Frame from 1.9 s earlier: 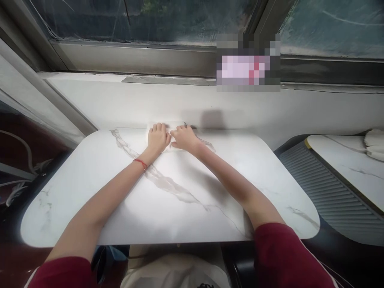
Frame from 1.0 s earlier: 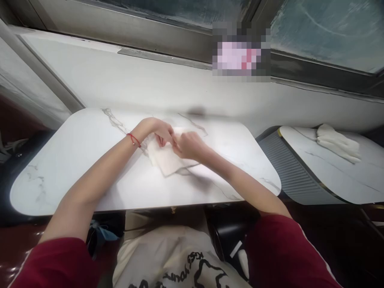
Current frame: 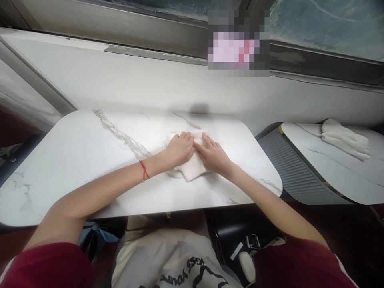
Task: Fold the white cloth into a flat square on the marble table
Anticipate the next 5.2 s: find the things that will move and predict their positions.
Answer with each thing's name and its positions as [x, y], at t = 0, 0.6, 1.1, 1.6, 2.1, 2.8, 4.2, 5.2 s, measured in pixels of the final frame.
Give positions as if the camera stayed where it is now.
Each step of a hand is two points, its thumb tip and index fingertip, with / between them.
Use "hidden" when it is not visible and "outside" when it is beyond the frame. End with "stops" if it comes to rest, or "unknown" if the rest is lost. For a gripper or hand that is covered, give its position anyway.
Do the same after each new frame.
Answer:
folded white cloth: [190, 155] [191, 134] [192, 125] [192, 125] [201, 143] [250, 170] [214, 126] [197, 179]
left hand: [191, 149]/[189, 145] [192, 130]/[192, 123] [190, 118]/[191, 113] [190, 120]/[191, 114] [203, 139]/[201, 131] [256, 185]/[252, 161] [218, 130]/[215, 118] [203, 189]/[198, 172]
right hand: [199, 150]/[193, 140] [197, 131]/[193, 122] [196, 121]/[193, 111] [196, 121]/[192, 112] [208, 141]/[203, 130] [260, 172]/[253, 159] [220, 125]/[216, 116] [205, 182]/[200, 163]

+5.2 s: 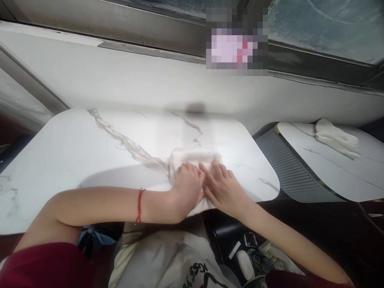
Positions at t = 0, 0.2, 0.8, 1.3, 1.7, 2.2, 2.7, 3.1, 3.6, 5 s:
folded white cloth: [195, 179] [189, 160] [177, 125] [175, 125] [175, 124] [160, 152] [117, 171] [126, 131] [123, 125] [41, 174]
left hand: [202, 190]/[197, 172] [194, 167]/[189, 151] [176, 133]/[174, 121] [174, 131]/[172, 120] [173, 131]/[172, 119] [155, 153]/[152, 148] [126, 147]/[109, 151] [124, 133]/[125, 128] [122, 129]/[121, 120] [46, 147]/[32, 148]
right hand: [204, 183]/[198, 163] [195, 161]/[192, 147] [180, 128]/[180, 118] [178, 126]/[177, 116] [178, 125]/[178, 116] [162, 154]/[164, 139] [135, 182]/[126, 171] [138, 139]/[129, 134] [134, 133]/[127, 127] [44, 183]/[41, 170]

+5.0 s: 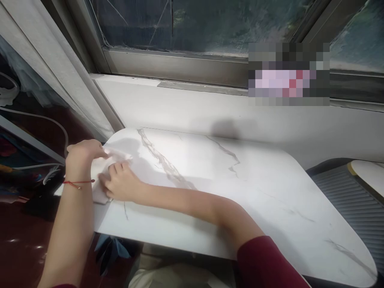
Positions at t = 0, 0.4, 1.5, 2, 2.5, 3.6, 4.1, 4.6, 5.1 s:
folded white cloth: [102, 177] [136, 149] [152, 146] [130, 183] [132, 212] [183, 138] [181, 138] [200, 182] [226, 205]
left hand: [109, 155]/[101, 155] [137, 142]/[136, 141] [151, 146]/[150, 142] unknown
right hand: [104, 186]/[103, 174] [135, 158]/[135, 150] [155, 156]/[152, 147] [139, 196]/[135, 182] [148, 226]/[143, 209] [186, 144]/[182, 134] [185, 144]/[181, 132] [207, 188]/[199, 167] [236, 205]/[229, 186]

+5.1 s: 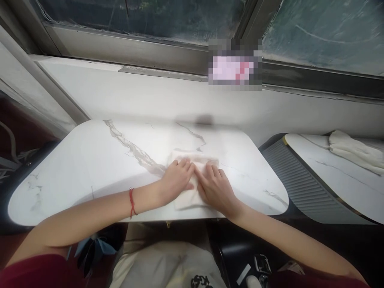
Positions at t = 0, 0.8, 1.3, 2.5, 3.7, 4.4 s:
folded white cloth: [193, 181] [205, 136] [205, 133] [256, 184] [225, 134] [218, 161]
left hand: [192, 184]/[191, 166] [207, 140]/[204, 130] [207, 133]/[205, 126] unknown
right hand: [200, 179]/[195, 165] [210, 137]/[207, 128] [210, 130]/[207, 123] [268, 187]/[258, 173] [230, 132]/[226, 125] [228, 159]/[223, 148]

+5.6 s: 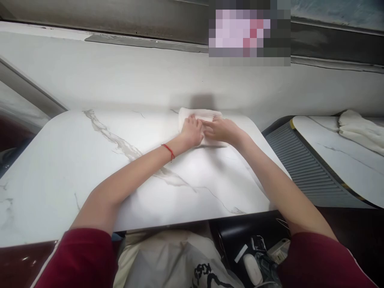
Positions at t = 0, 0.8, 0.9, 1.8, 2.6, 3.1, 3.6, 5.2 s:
folded white cloth: [201, 128] [196, 122] [195, 125] [161, 164] [124, 123] [87, 176] [61, 164] [135, 156]
left hand: [200, 134]/[198, 119] [195, 125]/[193, 113] [193, 129]/[192, 116] [153, 175]/[157, 150] [114, 130]/[119, 126] unknown
right hand: [207, 131]/[199, 121] [202, 123]/[197, 113] [202, 126]/[197, 116] [171, 176]/[162, 158] [130, 130]/[125, 119] [88, 191]/[78, 180] [58, 179]/[50, 171] [144, 160]/[138, 150]

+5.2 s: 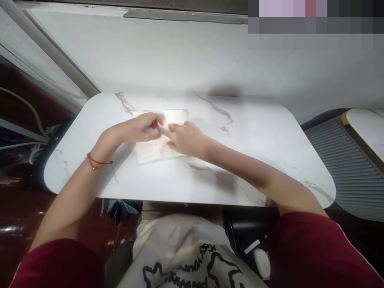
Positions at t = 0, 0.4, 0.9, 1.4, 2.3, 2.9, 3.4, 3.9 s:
folded white cloth: [161, 136] [173, 106] [178, 102] [177, 102] [178, 154] [192, 162] [197, 121] [204, 105]
right hand: [169, 141]/[163, 131] [175, 113]/[173, 106] [179, 110]/[175, 97] [181, 109]/[176, 98] [190, 162]/[182, 150] [199, 158]/[196, 152] [204, 120]/[200, 109] [211, 102]/[206, 93]

